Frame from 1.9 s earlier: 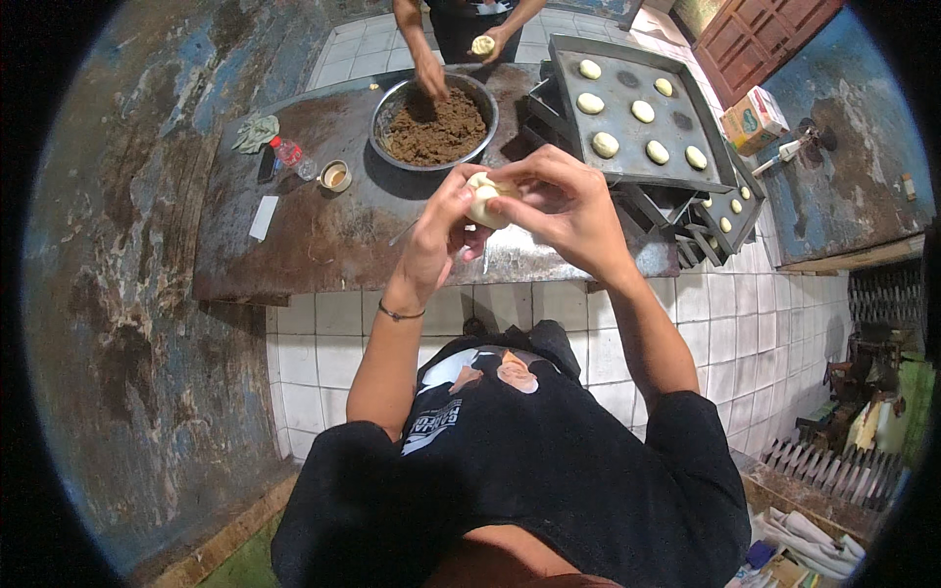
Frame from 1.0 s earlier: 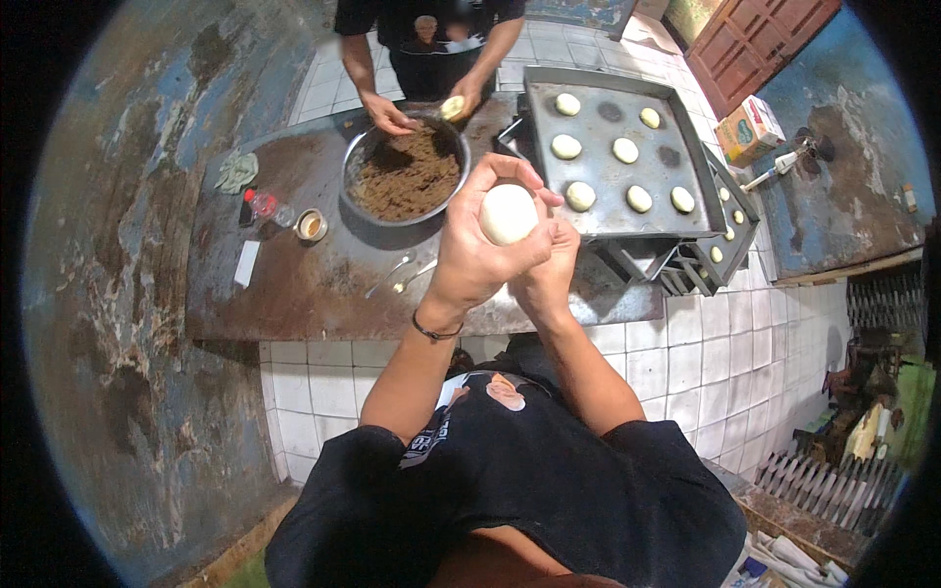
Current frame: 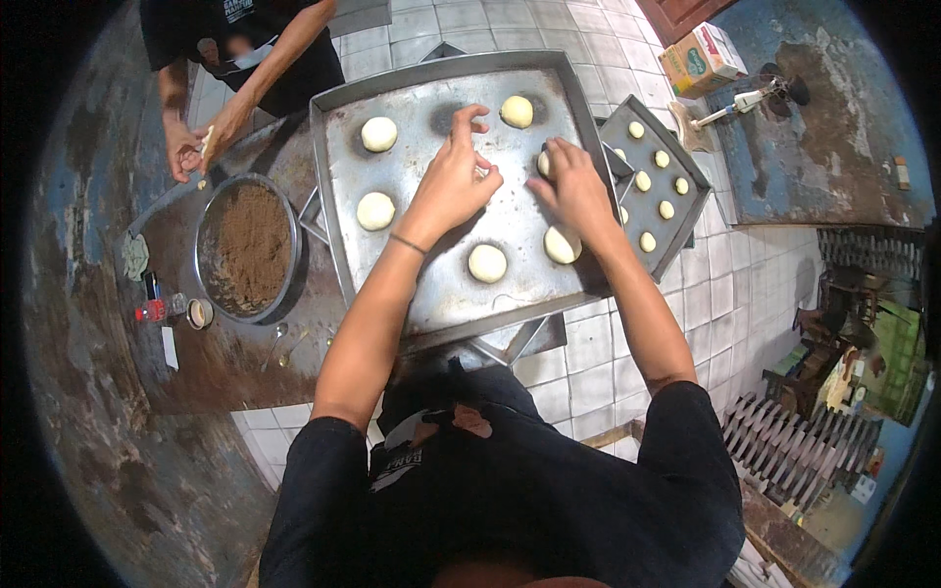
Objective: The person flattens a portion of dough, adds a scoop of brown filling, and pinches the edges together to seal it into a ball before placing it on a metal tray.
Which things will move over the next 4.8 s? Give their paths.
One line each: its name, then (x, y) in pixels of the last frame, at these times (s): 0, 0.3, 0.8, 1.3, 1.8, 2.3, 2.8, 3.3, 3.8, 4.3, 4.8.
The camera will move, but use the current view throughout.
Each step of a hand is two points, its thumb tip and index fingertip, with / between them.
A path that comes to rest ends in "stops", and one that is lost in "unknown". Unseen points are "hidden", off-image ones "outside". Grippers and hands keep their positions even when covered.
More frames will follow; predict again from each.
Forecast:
pale dough ball: (516, 112) (516, 112) (516, 112) (498, 132) (250, 286) (233, 360) (234, 389) (228, 341) (214, 324) (206, 322) (265, 273)
left hand: (498, 173)/(481, 112) (540, 155)/(539, 114) (562, 195)/(574, 157) (404, 186)/(407, 165) (209, 267)/(253, 280) (242, 363)/(226, 345) (239, 382)/(234, 377) (236, 341)/(231, 333) (229, 337)/(220, 311) (210, 339)/(218, 309) (264, 274)/(253, 249)
right hand: (535, 181)/(556, 143) (575, 154)/(569, 132) (621, 136)/(612, 112) (496, 138)/(493, 127) (256, 257)/(263, 254) (223, 295)/(222, 283) (270, 272)/(274, 269) (232, 315)/(232, 298) (212, 364)/(171, 308) (213, 371)/(177, 298) (295, 264)/(289, 252)

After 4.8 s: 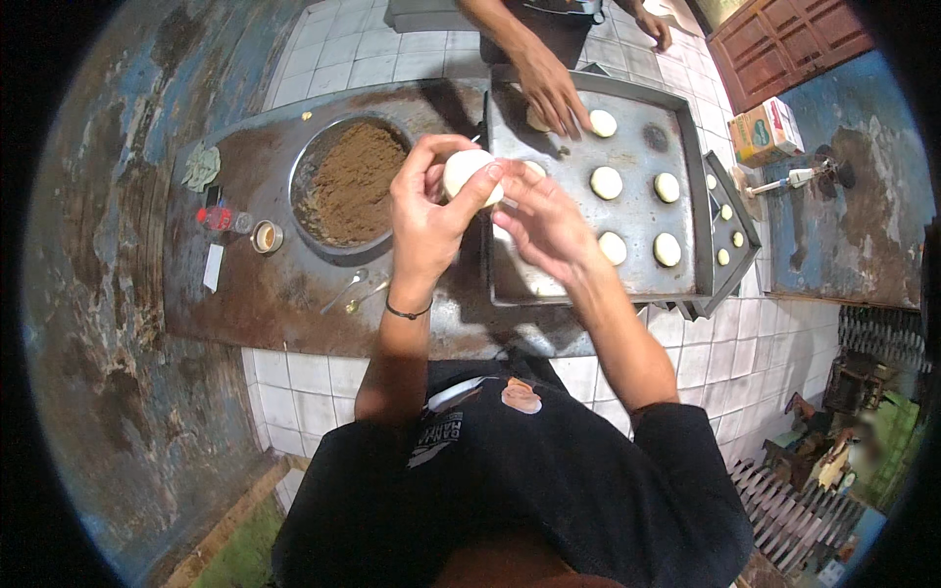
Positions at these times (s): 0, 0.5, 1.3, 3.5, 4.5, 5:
pale dough ball: (470, 176) (632, 205) (668, 132) hidden hidden hidden
pale dough ball: hidden hidden hidden (630, 290) (588, 173) (541, 208)
left hand: (491, 170)/(478, 147) (678, 234)/(671, 197) (648, 156)/(632, 91) (570, 319)/(599, 211) (360, 402)/(345, 377) (489, 225)/(502, 211)
right hand: (505, 179)/(491, 170) (633, 239)/(618, 207) (661, 137)/(667, 124) (871, 328)/(864, 238) (603, 182)/(593, 167) (554, 216)/(545, 203)

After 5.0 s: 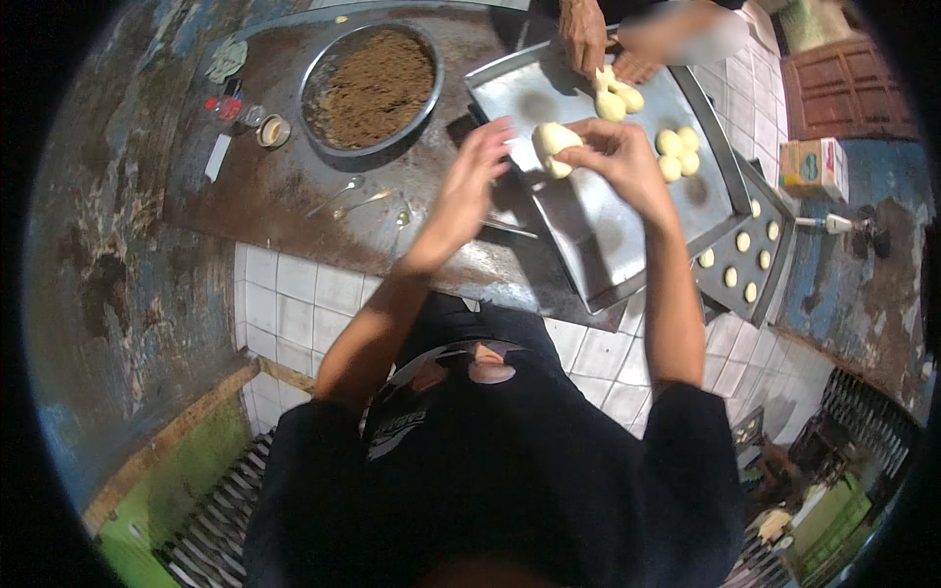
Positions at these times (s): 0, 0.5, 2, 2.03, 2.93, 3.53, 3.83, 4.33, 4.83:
pale dough ball: (556, 147) (408, 139) (302, 140) (305, 141) (476, 152) (591, 180) (607, 223) (587, 176) hidden
left hand: (485, 141)/(506, 133) (336, 85)/(372, 103) (313, 147)/(311, 127) (315, 151)/(315, 130) (459, 130)/(487, 128) (643, 214)/(646, 167) (650, 253)/(666, 194) (586, 188)/(590, 131) (542, 205)/(520, 136)
right hand: (565, 154)/(559, 139) (395, 96)/(397, 105) (315, 148)/(282, 130) (318, 154)/(284, 132) (466, 163)/(473, 115) (596, 175)/(580, 169) (602, 232)/(604, 177) (587, 185)/(592, 159) (541, 179)/(556, 136)

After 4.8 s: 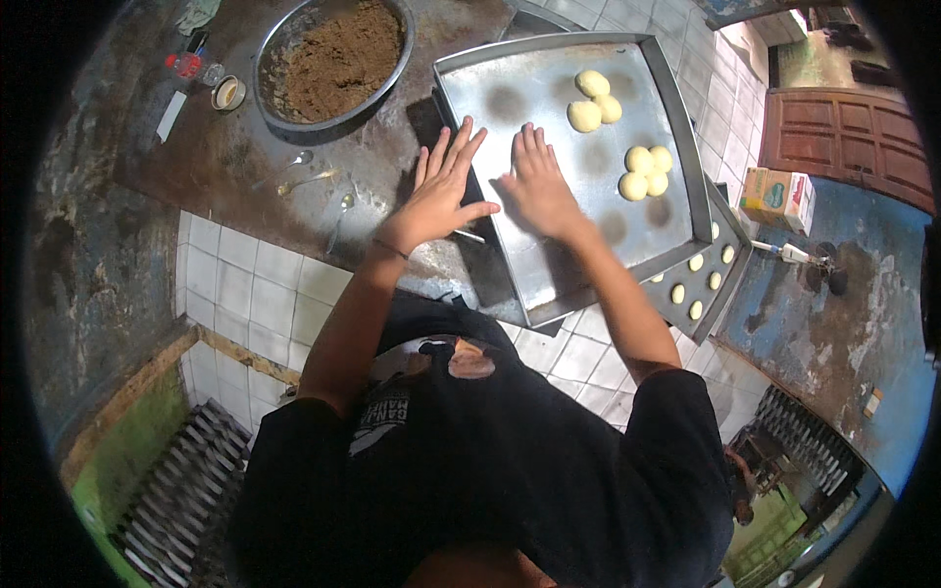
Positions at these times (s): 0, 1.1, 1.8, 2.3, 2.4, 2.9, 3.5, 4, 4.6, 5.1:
pale dough ball: (584, 116) (487, 120) (290, 171) (220, 175) (220, 172) (242, 133) (336, 184) (452, 238) (526, 264) (577, 296)
left hand: (496, 209)/(484, 133) (467, 85)/(490, 112) (306, 182)/(298, 148) (229, 170)/(240, 160) (231, 166)/(242, 157) (276, 134)/(282, 115) (364, 219)/(374, 151) (440, 198)/(474, 179) (570, 298)/(586, 263) (607, 325)/(632, 235)
right hand: (499, 179)/(523, 135) (494, 138)/(496, 124) (304, 99)/(312, 95) (354, 123)/(353, 122) (331, 112)/(328, 103) (265, 125)/(243, 105) (350, 200)/(367, 160) (421, 267)/(431, 184) (508, 262)/(527, 213) (556, 300)/(558, 261)

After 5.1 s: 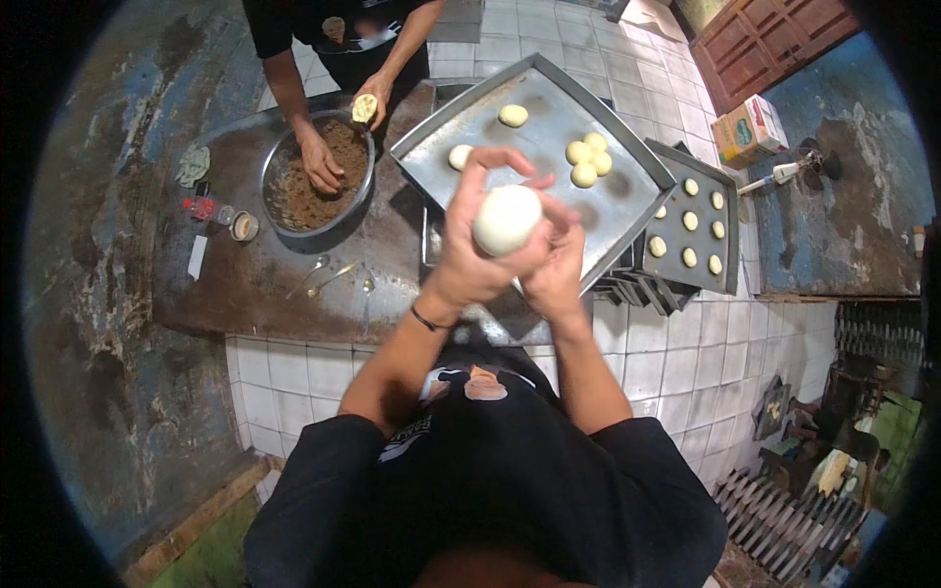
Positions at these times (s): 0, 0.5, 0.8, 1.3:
pale dough ball: (507, 220) (563, 241) (545, 256) hidden
left hand: (546, 236)/(521, 164) (546, 250)/(550, 209) (528, 253)/(528, 246) (424, 274)/(425, 269)
right hand: (505, 239)/(498, 217) (560, 247)/(567, 228) (531, 263)/(557, 228) (534, 246)/(550, 219)

